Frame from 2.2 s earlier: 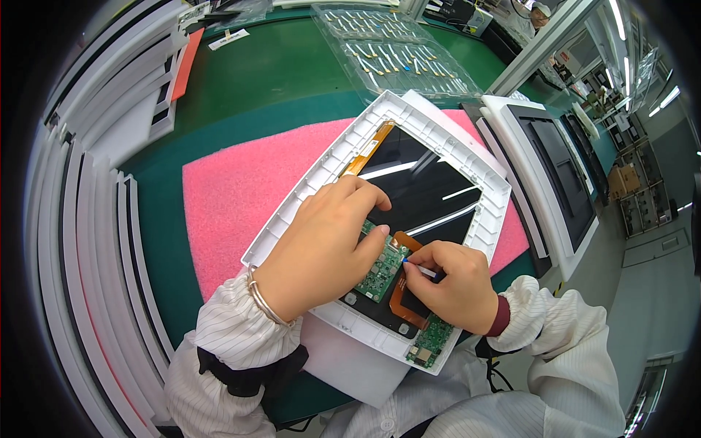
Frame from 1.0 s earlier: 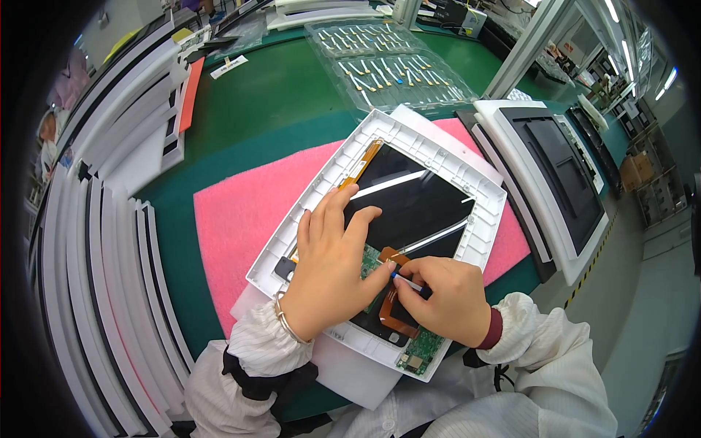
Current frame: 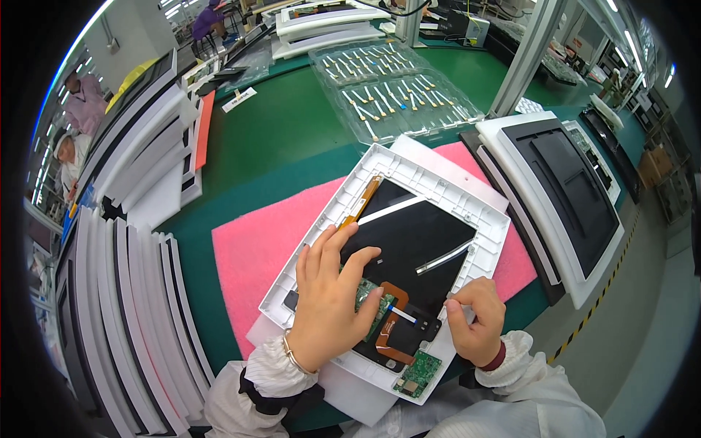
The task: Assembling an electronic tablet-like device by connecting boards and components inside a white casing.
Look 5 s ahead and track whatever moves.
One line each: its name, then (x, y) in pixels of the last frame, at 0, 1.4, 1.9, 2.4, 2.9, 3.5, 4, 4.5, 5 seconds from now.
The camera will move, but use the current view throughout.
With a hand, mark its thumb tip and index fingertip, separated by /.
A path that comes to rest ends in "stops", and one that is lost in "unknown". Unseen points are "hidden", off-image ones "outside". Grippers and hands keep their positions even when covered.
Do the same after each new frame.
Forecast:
left hand: (377, 297)/(376, 255) (416, 348)/(427, 321) (433, 375)/(455, 369) outside (232, 365)/(262, 378) (246, 361)/(240, 372) (285, 346)/(305, 358) (428, 416)/(420, 415) (373, 415)/(365, 410)
right hand: (451, 302)/(455, 307) (437, 305)/(443, 309) outside/(360, 423) outside outside outside/(327, 431) outside/(332, 430) outside outside/(388, 431)

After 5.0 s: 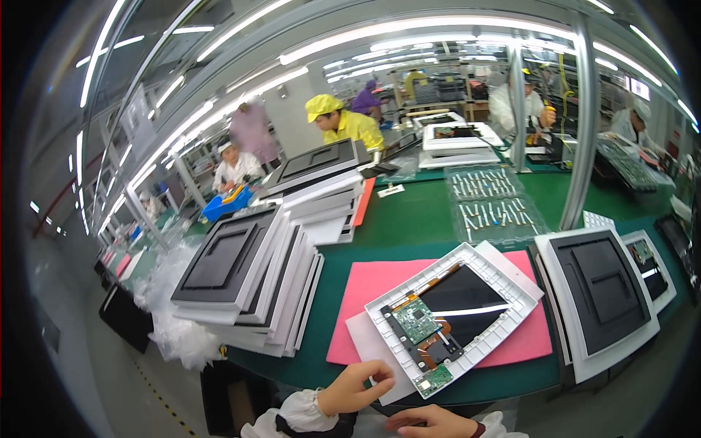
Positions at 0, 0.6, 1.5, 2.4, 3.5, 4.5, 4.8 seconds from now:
clear plastic bag: hidden (308, 411) hidden hidden (282, 411) (299, 433) outside
left hand: (392, 384)/(390, 380) (281, 420)/(282, 421) (431, 330)/(435, 331) (372, 338)/(379, 336) (243, 412)/(246, 414) outside outside
right hand: (401, 433)/(389, 421) (428, 424)/(421, 421) (511, 412)/(513, 404) (504, 407)/(504, 400) outside (335, 424)/(334, 409) outside/(345, 428)

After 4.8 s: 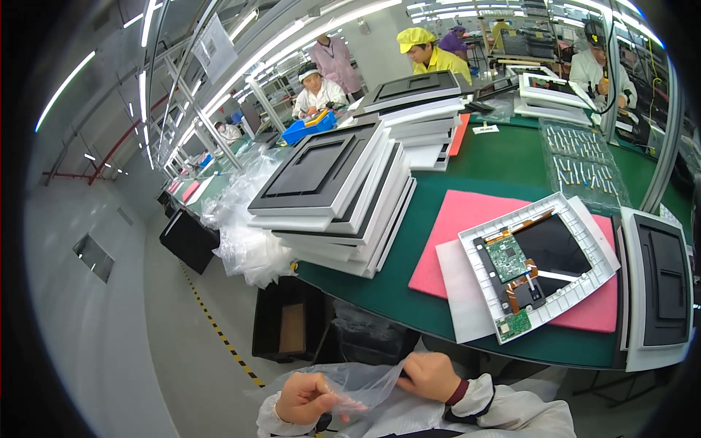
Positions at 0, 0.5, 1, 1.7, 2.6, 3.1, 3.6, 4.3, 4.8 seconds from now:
black plastic back cover: hidden hidden hidden (463, 360) (524, 325) (531, 314) (548, 310) (576, 302) (595, 348)
clear plastic bag: (356, 389) (377, 376) (428, 368) (464, 337) (248, 436) (248, 151) (256, 213) hidden hidden
left hand: (328, 397)/(326, 404) (356, 395)/(333, 351) (295, 366)/(290, 299) (329, 319)/(336, 323) (184, 355)/(182, 354) (229, 201)/(224, 185) (225, 241)/(219, 229) (326, 301)/(327, 288) (535, 384)/(531, 385)
right hand: (394, 380)/(407, 370) (438, 383)/(453, 376) (508, 379)/(515, 369) (588, 353)/(581, 345) (607, 344)/(608, 338) (620, 343)/(620, 338) unknown

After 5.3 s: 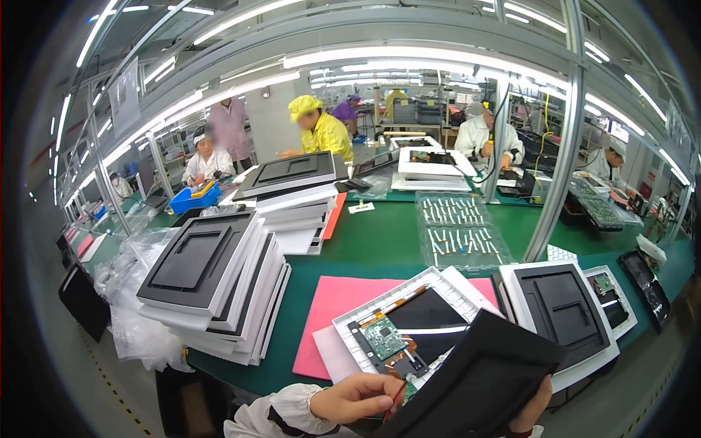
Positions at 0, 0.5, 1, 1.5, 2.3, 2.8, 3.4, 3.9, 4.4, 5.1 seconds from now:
white tablet casing with screen and circuit boards: (411, 331) (411, 331) (411, 331) (411, 331) (392, 321) (341, 300) stops
black plastic back cover: (482, 383) (478, 364) (447, 378) (533, 345) (509, 357) (441, 351) (418, 319) (417, 317) (414, 320) (411, 320)
white foam sheet: (334, 356) (334, 356) (334, 356) (343, 369) (313, 323) (319, 302) stops
pink foam mat: (326, 310) (326, 310) (326, 310) (326, 310) (326, 277) (333, 274) stops
left hand: (389, 401)/(387, 408) (350, 383)/(351, 376) (321, 388)/(326, 367) (352, 390)/(335, 366) (300, 350)/(293, 337) (342, 339)/(347, 335) (343, 329)/(346, 323) (340, 326)/(344, 329) (337, 335)/(340, 337) (331, 335)/(335, 333)
right hand: (553, 374)/(535, 365) (580, 361)/(569, 359) (552, 364)/(535, 365) (575, 384)/(571, 370) (576, 376)/(559, 366) (540, 355)/(524, 354) (508, 307)/(493, 313) (487, 293)/(478, 303) (478, 294)/(470, 308) (468, 309)/(472, 305)

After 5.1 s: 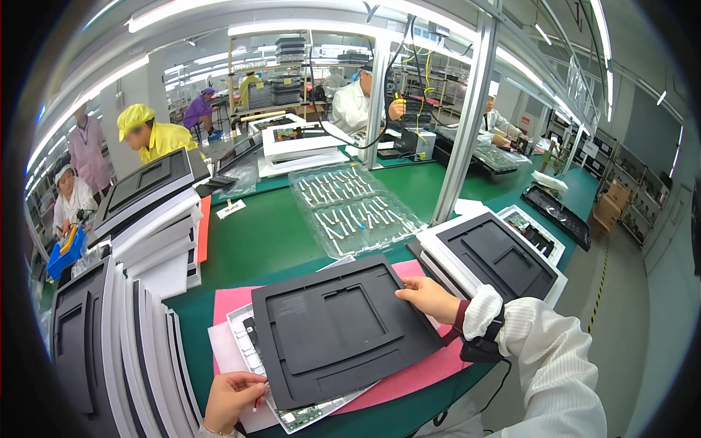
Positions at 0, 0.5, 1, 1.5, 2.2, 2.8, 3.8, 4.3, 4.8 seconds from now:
thin black cable: hidden hidden hidden hidden hidden (431, 429) (427, 437) (419, 436) (416, 433)
left hand: (263, 387)/(265, 381) (261, 389)/(258, 377) (254, 379)/(258, 375) (249, 373)/(258, 374) (243, 371)/(252, 373) (235, 367)/(244, 370) outside outside/(411, 431) (407, 437)/(407, 427)
right hand: (397, 293)/(396, 284) (416, 343)/(409, 319) outside (436, 437)/outside (441, 435)/(437, 433) (449, 428)/(445, 418) outside (433, 430)/(426, 431) (431, 431)/(424, 427)

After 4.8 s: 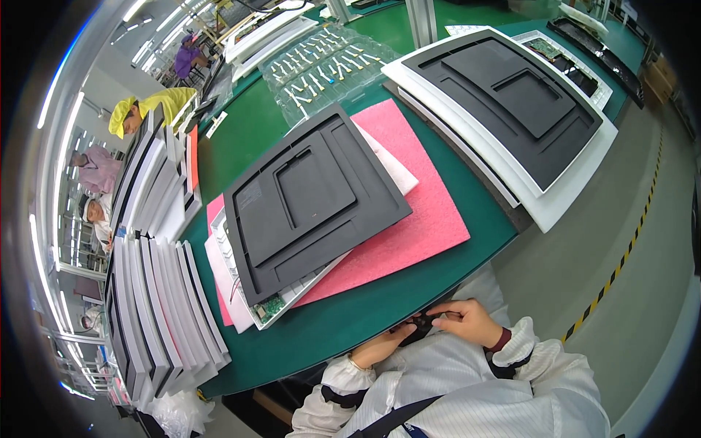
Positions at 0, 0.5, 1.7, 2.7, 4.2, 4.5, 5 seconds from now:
thin black cable: (422, 323) (419, 330) (418, 340) (426, 343) (428, 340) (452, 308) (443, 316)
left hand: (413, 326)/(415, 313) (413, 328)/(416, 320) (411, 339)/(410, 322) (420, 348)/(419, 340) (415, 350)/(422, 339) (404, 348)/(410, 339) (382, 391)/(388, 385)
right hand: (436, 323)/(431, 315) (430, 328)/(426, 322) (424, 335)/(420, 333) (423, 327)/(422, 329) (439, 301)/(437, 293) (460, 286)/(454, 284) (460, 341)/(453, 327)

